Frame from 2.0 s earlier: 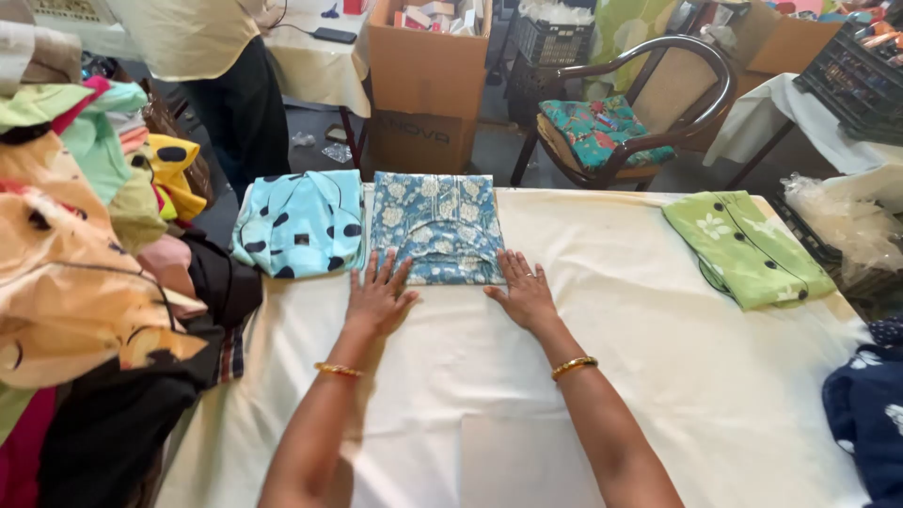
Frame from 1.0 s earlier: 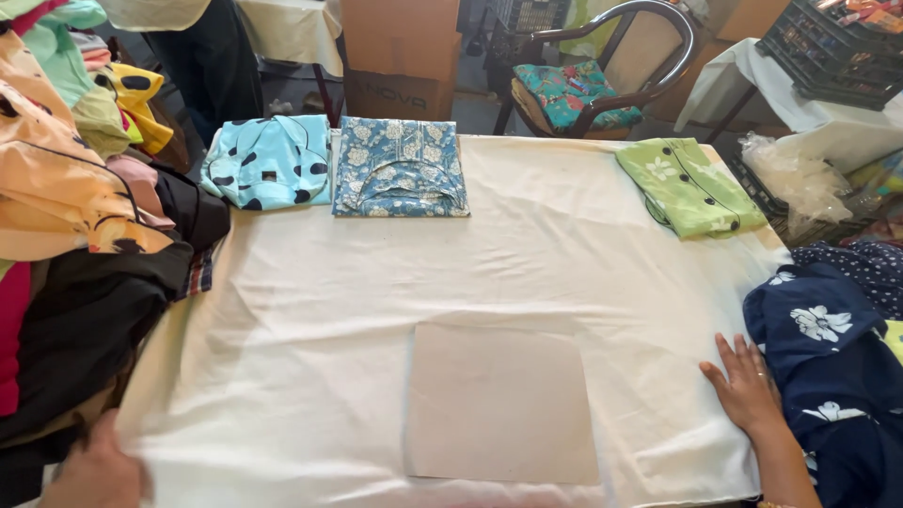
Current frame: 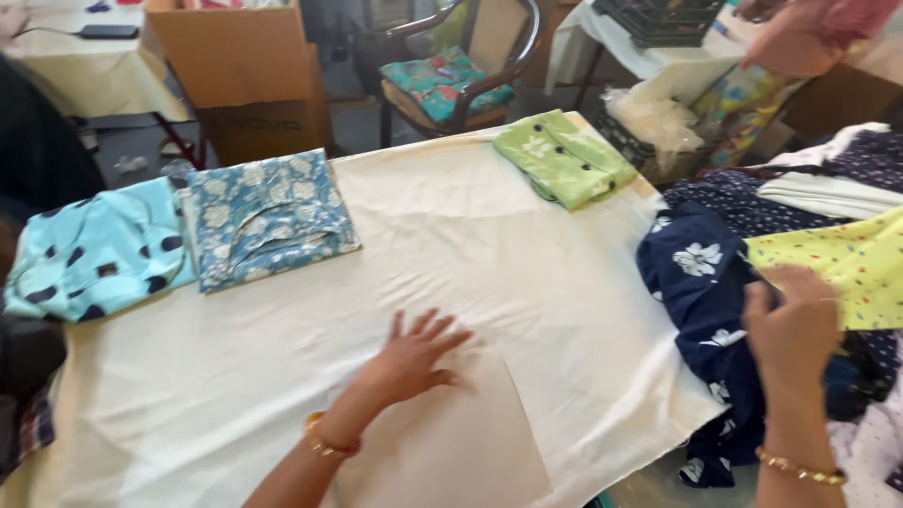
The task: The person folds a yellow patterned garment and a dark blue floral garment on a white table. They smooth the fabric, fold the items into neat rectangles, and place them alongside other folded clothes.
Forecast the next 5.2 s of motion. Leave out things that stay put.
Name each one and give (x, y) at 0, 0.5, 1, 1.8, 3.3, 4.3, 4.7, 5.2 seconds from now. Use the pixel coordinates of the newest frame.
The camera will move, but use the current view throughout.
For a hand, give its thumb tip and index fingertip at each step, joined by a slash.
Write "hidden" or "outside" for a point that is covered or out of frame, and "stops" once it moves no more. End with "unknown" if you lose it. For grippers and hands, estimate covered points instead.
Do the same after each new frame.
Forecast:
yellow patterned pants: (847, 268) (837, 265) (829, 262) (579, 294) (402, 348) (367, 322) (385, 337) (390, 338)
left hand: (454, 386)/(460, 332) (475, 366)/(481, 327) (480, 357)/(485, 321) (400, 284)/(395, 269) (112, 432)/(78, 430) (56, 388)/(40, 391) (97, 430)/(79, 426) (248, 424)/(249, 410)

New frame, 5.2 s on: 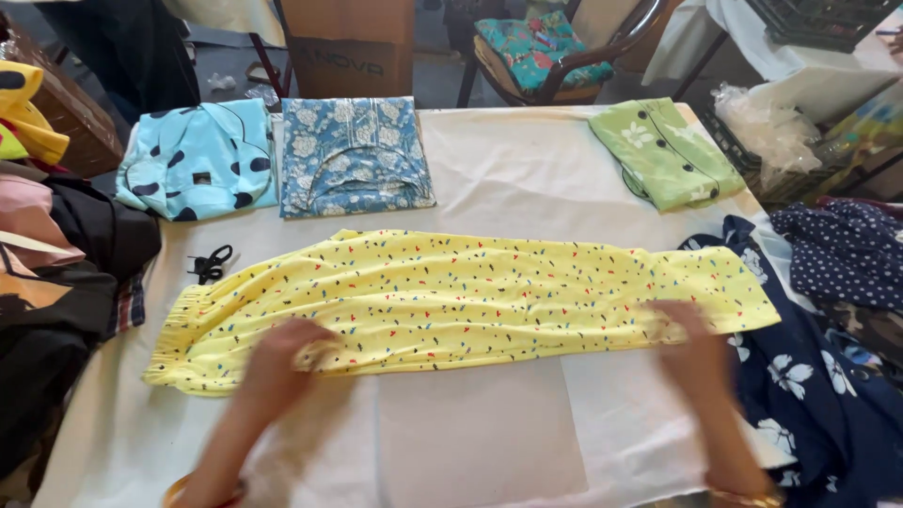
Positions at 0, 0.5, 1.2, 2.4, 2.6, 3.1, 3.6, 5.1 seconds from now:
yellow patterned pants: (459, 303) (457, 299) (465, 299) (495, 294) (490, 300) (487, 300) (445, 300) (380, 303)
left hand: (321, 354)/(324, 342) (397, 354)/(395, 355) (332, 350)/(332, 300) (254, 263)/(257, 263) (263, 267)/(259, 262) (356, 221)/(350, 219) (395, 294)/(399, 253) (430, 291)/(425, 249)
right hand: (656, 334)/(651, 312) (520, 341)/(523, 339) (594, 307)/(595, 273) (322, 308)/(307, 270) (311, 367)/(294, 322) (347, 391)/(325, 341) (726, 285)/(754, 273) (507, 276)/(515, 248)

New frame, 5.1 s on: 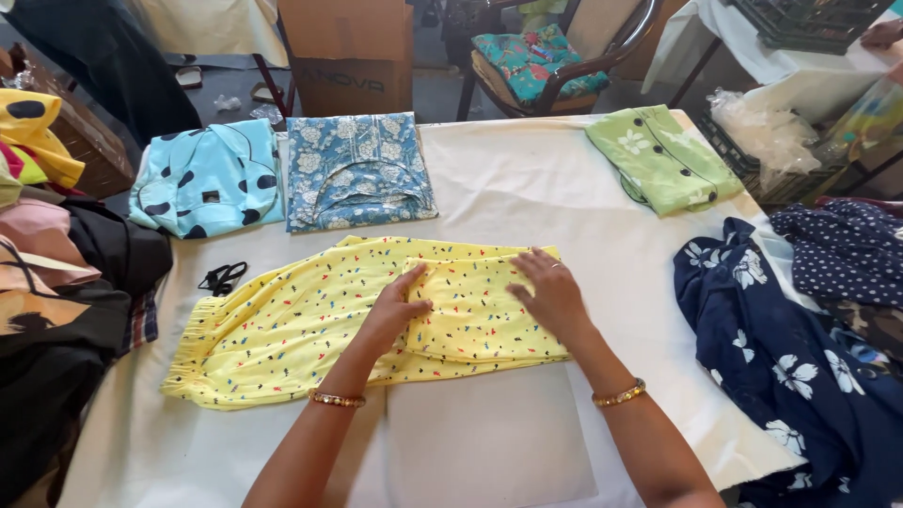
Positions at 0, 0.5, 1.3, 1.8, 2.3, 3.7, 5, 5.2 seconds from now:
yellow patterned pants: (381, 317) (382, 313) (383, 314) (384, 315) (370, 312) (437, 309) (441, 316) (423, 316)
left hand: (430, 304)/(424, 263) (467, 315)/(463, 277) (427, 307)/(394, 272) (416, 298)/(402, 262) (334, 311)/(336, 267) (302, 302)/(277, 273) (397, 315)/(396, 264) (331, 322)/(330, 271)
right hand: (507, 287)/(513, 259) (502, 304)/(506, 263) (537, 284)/(553, 248) (529, 273)/(549, 236) (513, 284)/(531, 243) (500, 310)/(498, 268) (479, 309)/(481, 278) (464, 327)/(463, 285)

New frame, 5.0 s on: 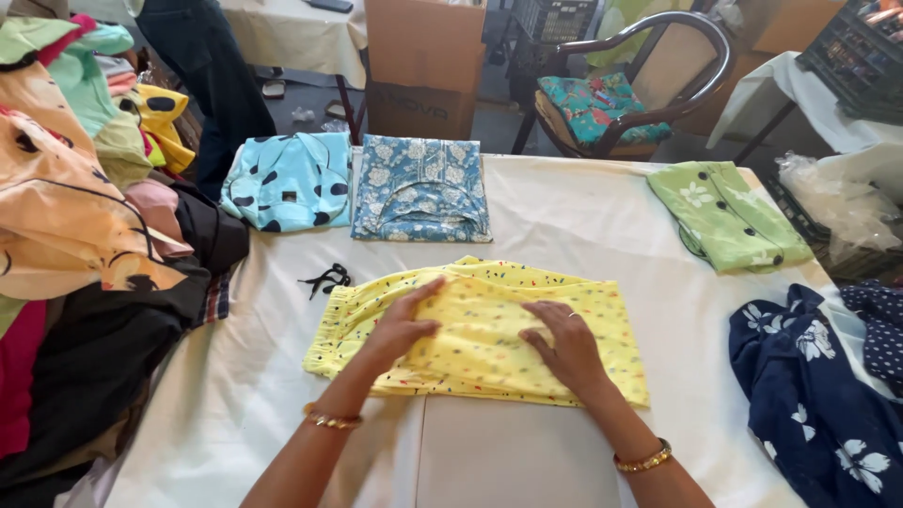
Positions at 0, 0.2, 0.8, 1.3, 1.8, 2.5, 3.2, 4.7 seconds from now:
yellow patterned pants: (480, 336) (461, 333) (457, 331) (504, 323) (480, 333) (417, 326) (423, 328) (471, 296)
left hand: (437, 328)/(442, 279) (374, 326)/(379, 277) (413, 337)/(410, 296) (457, 343)/(452, 293) (444, 316)/(446, 290) (374, 313)/(367, 259) (458, 365)/(455, 318) (483, 244)/(494, 240)
right hand: (519, 333)/(523, 304) (500, 350)/(503, 308) (558, 329)/(582, 279) (611, 310)/(619, 269) (557, 302)/(553, 253) (428, 372)/(428, 321) (470, 282)/(493, 247) (538, 351)/(566, 287)

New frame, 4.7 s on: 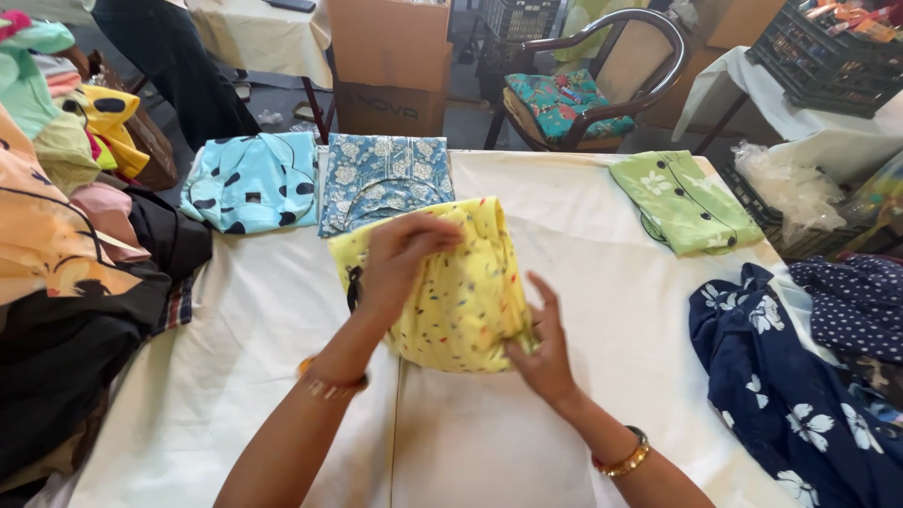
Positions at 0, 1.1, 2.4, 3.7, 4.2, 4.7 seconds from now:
yellow patterned pants: (437, 289) (470, 374) (471, 370) (515, 184) (512, 182) (507, 185)
beige cardboard sheet: (494, 437) (494, 437) (494, 437) (521, 237) (523, 238) (499, 279)
left hand: (445, 236)/(456, 233) (395, 379)/(362, 329) (438, 397)/(406, 331) (485, 206)/(468, 172) (485, 233)/(456, 185) (469, 317)/(482, 301)
right hand: (505, 340)/(530, 276) (548, 367)/(553, 335) (522, 385)/(522, 333) (546, 209)/(561, 180) (540, 213)/(555, 188) (541, 215)/(555, 195)

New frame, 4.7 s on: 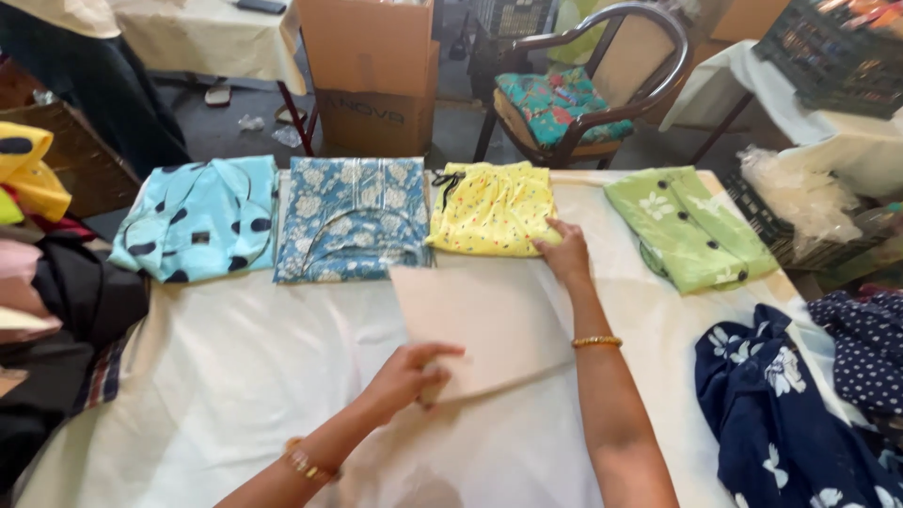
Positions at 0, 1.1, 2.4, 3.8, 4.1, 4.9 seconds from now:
navy garment with white flowers: (790, 416) (790, 416) (790, 416) (888, 454) (565, 485) (548, 466)
beige cardboard sheet: (483, 327) outside outside stops
left hand: (447, 375)/(462, 354) outside outside/(346, 441) (486, 465)/(497, 409) (381, 346)/(418, 322) (324, 365)/(349, 330)
right hand: (534, 243)/(549, 219) outside/(486, 490) (615, 496)/(614, 435) (888, 300)/(891, 302) outside/(368, 503) (762, 491)/(772, 457)

